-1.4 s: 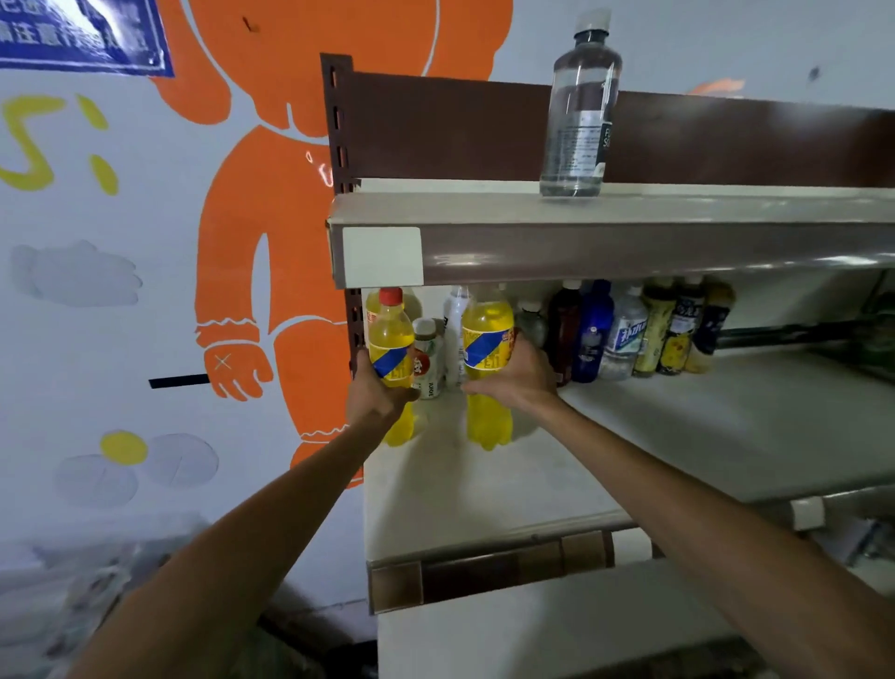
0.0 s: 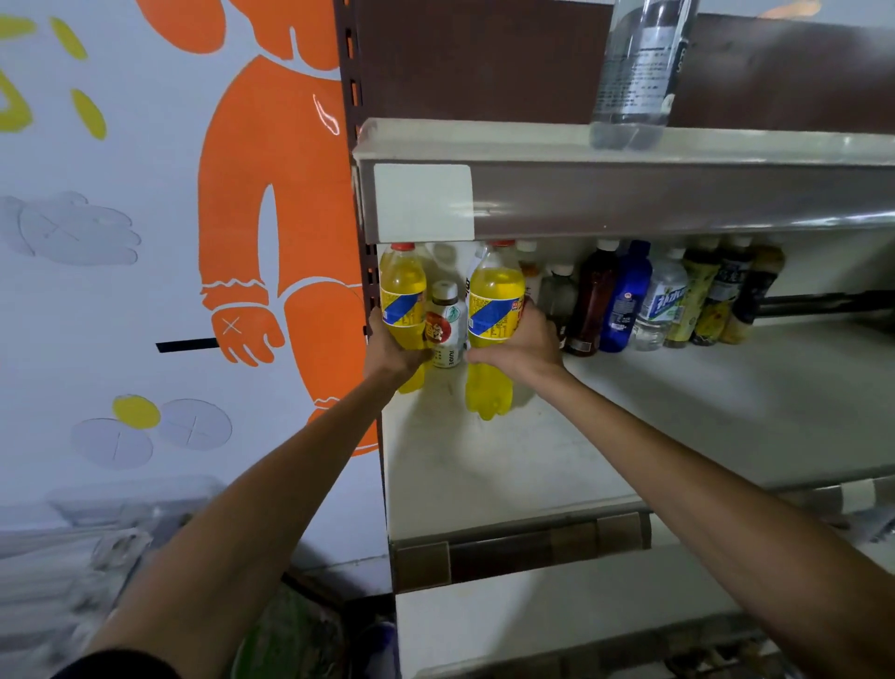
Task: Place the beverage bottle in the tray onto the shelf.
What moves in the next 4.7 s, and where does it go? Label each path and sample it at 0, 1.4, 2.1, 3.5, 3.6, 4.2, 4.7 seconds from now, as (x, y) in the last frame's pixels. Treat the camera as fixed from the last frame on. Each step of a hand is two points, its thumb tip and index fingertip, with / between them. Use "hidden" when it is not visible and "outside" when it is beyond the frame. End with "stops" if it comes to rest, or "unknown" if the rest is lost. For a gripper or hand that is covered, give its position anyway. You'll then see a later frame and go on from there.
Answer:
yellow soda bottle with red cap: (404, 316) (399, 298) (399, 298) hidden hidden hidden hidden
yellow soda bottle with red cap: (494, 330) (393, 330) (437, 325) stops
left hand: (430, 351)/(389, 314) (433, 422)/(392, 390) (582, 432)/(545, 406) outside outside outside outside
right hand: (459, 355)/(494, 316) (374, 385)/(427, 336) (825, 528)/(838, 471) outside outside outside outside

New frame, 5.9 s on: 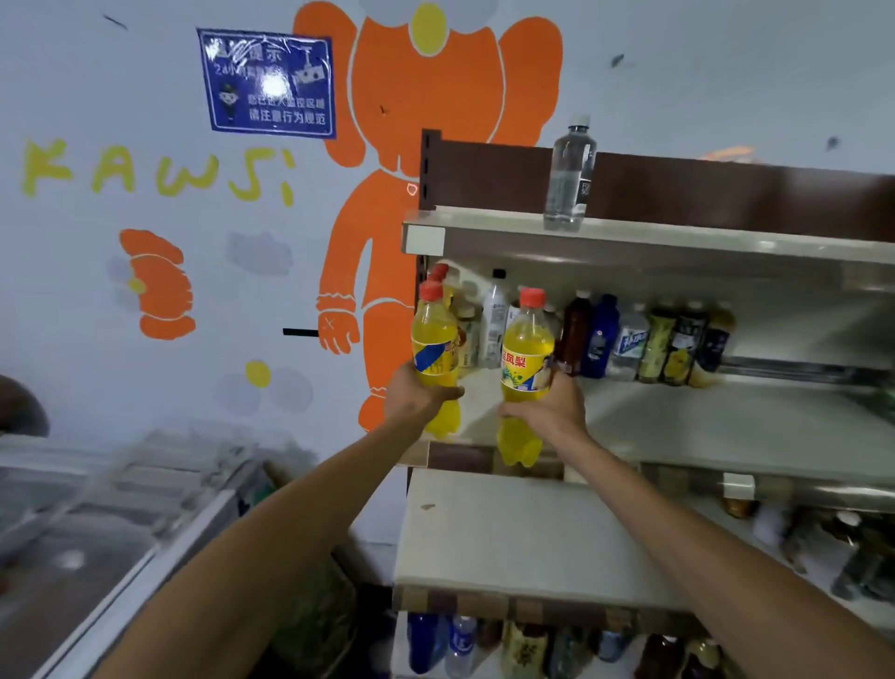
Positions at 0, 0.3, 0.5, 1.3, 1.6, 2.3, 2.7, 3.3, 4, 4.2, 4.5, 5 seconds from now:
yellow soda bottle with red cap: (436, 360) (426, 351) (427, 351) (433, 342) (432, 344) (428, 334) stops
yellow soda bottle with red cap: (526, 378) (492, 341) (482, 342) (476, 339) (465, 344) (425, 350) stops
left hand: (466, 383)/(434, 366) (443, 374)/(412, 358) (444, 373)/(416, 358) (439, 367)/(418, 351) (440, 376)/(416, 356) (432, 422)/(422, 391) (439, 416)/(415, 398) (474, 457)/(470, 454) outside outside outside outside
right hand: (493, 409)/(524, 382) (468, 370)/(492, 351) (458, 368)/(485, 350) (454, 364)/(481, 350) (440, 370)/(468, 355) (404, 377)/(435, 356) (392, 387)/(437, 375) (490, 471)/(505, 440) outside outside outside outside

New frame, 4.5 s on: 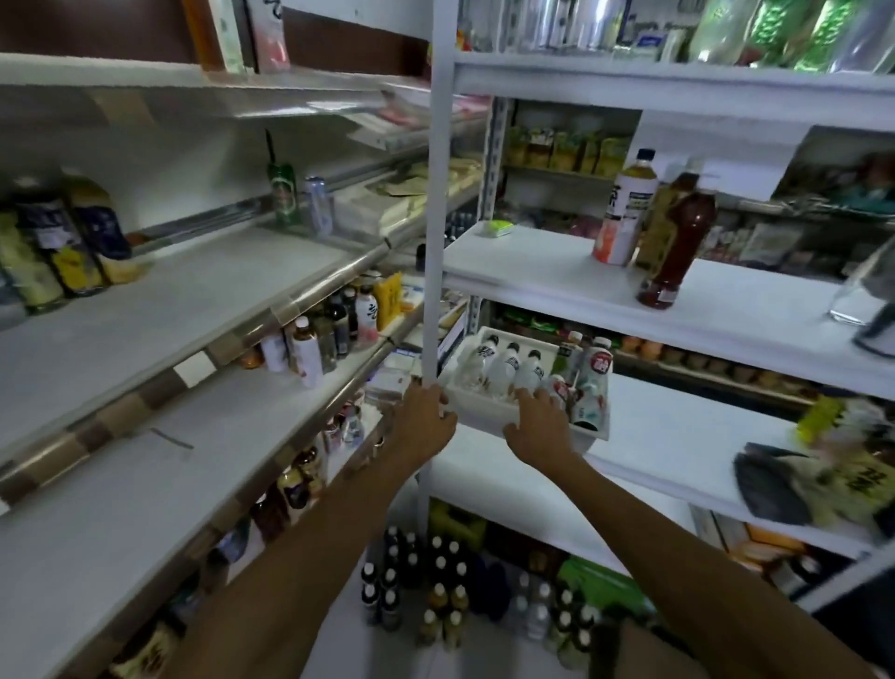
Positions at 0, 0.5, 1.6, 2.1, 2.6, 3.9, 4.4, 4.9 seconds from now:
small white bottle with red round label: (555, 391) (555, 391) (557, 389) (559, 383) (553, 369) (136, 409) outside outside
small white bottle with red round label: (587, 406) (587, 406) (578, 398) (579, 397) (579, 388) (211, 386) outside outside
left hand: (450, 410)/(444, 405) (494, 420)/(487, 414) (561, 400)/(549, 373) (564, 403)/(548, 365) (566, 392)/(543, 358) (198, 407)/(115, 387) outside outside
right hand: (511, 425)/(518, 393) (554, 438)/(570, 410) (564, 400)/(591, 390) (560, 398)/(588, 387) (564, 389)/(592, 369) (196, 421)/(213, 351) outside outside

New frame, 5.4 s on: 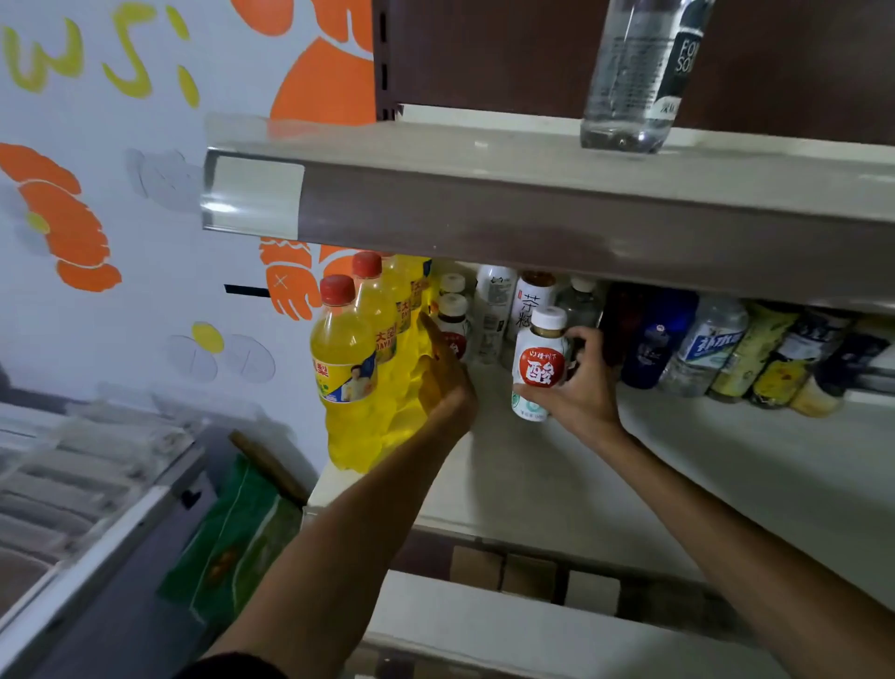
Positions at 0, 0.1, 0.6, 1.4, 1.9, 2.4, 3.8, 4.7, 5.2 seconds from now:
small white bottle with red round label: (450, 339) (450, 339) (444, 340) (441, 309) stops
small white bottle with red round label: (540, 364) (535, 364) (532, 396) (428, 371) (422, 370) (422, 372) hidden hidden hidden
left hand: (462, 359)/(420, 320) (461, 358)/(418, 322) (448, 369)/(427, 347) (449, 457)/(437, 453) (450, 451)/(446, 455) (448, 452)/(441, 459) unknown
right hand: (516, 390)/(562, 338) (513, 389)/(557, 337) (510, 423)/(550, 363) (405, 382)/(453, 340) (400, 381)/(457, 339) (399, 387)/(455, 344) unknown

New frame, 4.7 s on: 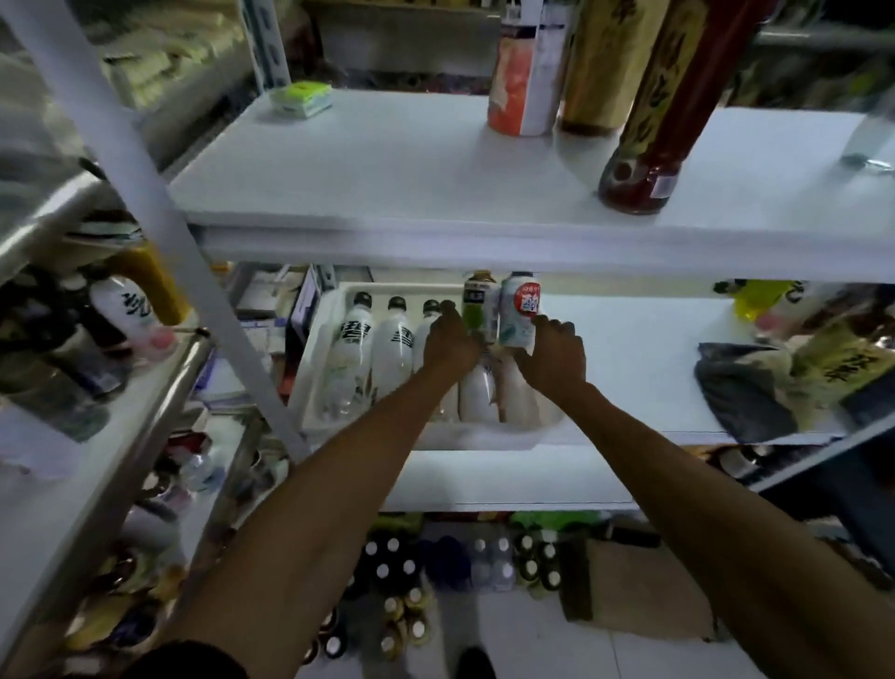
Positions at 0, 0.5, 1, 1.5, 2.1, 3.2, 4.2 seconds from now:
small white-labelled bottle of brown drink: (478, 307) (479, 305) (483, 322) (415, 470) hidden hidden hidden
small white bottle with red round label: (520, 308) (519, 305) (533, 324) (488, 436) hidden hidden hidden
left hand: (483, 329)/(448, 306) (495, 314)/(463, 306) (502, 330)/(474, 327) (467, 486)/(417, 461) unknown
right hand: (515, 353)/(534, 335) (495, 317)/(535, 302) (501, 342)/(553, 313) (431, 468)/(513, 395) unknown

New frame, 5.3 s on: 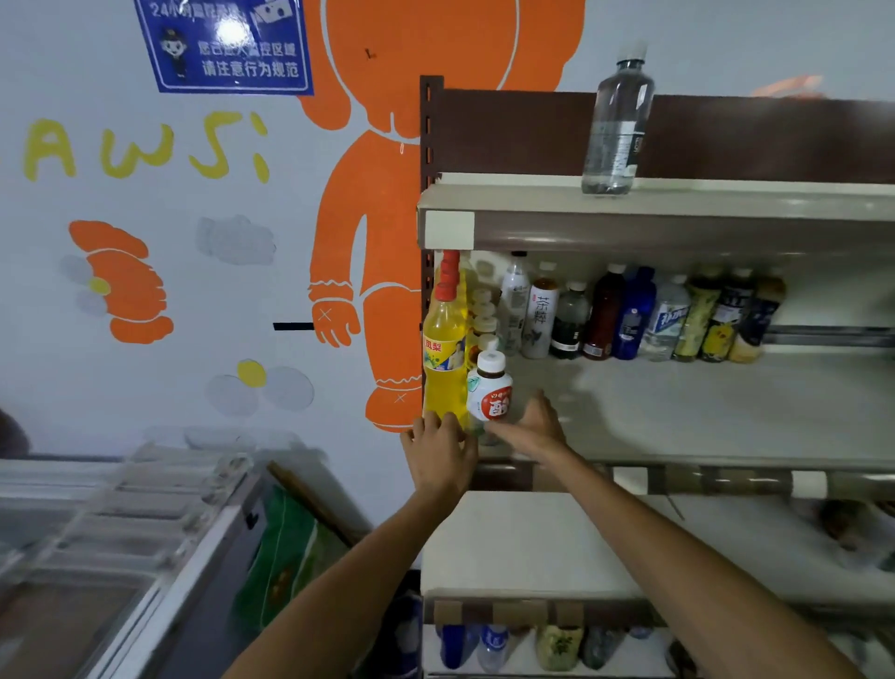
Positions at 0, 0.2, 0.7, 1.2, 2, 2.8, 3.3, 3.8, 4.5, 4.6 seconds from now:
white Sprite bottle with black cap: outside outside outside outside outside outside outside outside (760, 476) (714, 449)
white Sprite bottle with black cap: outside outside outside outside outside outside outside outside outside (871, 487)
left hand: (468, 426)/(455, 432) (554, 448)/(539, 449) outside outside outside outside outside outside (804, 552)/(724, 487) (765, 511)/(687, 455)
right hand: (475, 422)/(526, 394) (567, 435)/(591, 409) outside outside outside outside outside outside (858, 562)/outside (815, 526)/(856, 480)

